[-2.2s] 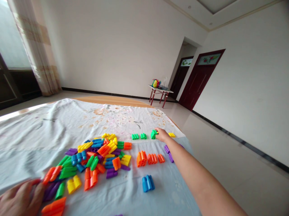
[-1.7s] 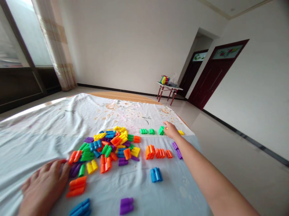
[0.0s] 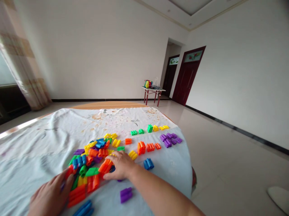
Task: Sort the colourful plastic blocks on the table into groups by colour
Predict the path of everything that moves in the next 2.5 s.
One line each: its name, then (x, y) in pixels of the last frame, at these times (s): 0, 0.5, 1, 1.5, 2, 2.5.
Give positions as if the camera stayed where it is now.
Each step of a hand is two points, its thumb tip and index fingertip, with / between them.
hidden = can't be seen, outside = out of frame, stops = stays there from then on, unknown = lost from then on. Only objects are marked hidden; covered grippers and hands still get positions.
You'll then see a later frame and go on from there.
orange three-tube block: (106, 167) (103, 193) stops
blue plastic block: (112, 169) (114, 177) stops
right hand: (102, 180)/(106, 158) (110, 215)/(111, 169) (107, 189)/(111, 164) (115, 177)/(115, 169) (112, 166)/(111, 160) (115, 162)/(112, 162)

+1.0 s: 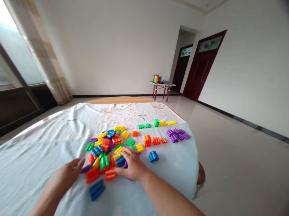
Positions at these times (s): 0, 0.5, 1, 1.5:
right hand: (114, 172)/(118, 152) (122, 163)/(121, 157) (119, 154)/(118, 149) (122, 151)/(119, 150)

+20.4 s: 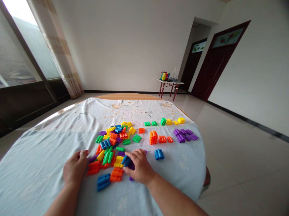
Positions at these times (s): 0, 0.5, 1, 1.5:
blue plastic block: (126, 161) (136, 154) (136, 156) (138, 164)
right hand: (124, 170)/(125, 153) (136, 155)/(136, 147) (134, 162)/(133, 154) (140, 168)/(134, 160)

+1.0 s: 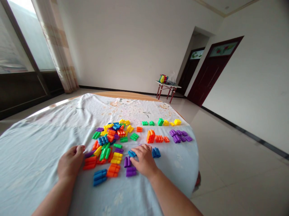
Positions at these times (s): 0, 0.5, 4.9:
blue plastic block: (132, 154) (134, 161) (154, 151)
purple plastic block: (131, 172) (131, 172) (183, 137)
right hand: (131, 159)/(130, 151) (136, 165)/(131, 157) (185, 140)/(181, 135)

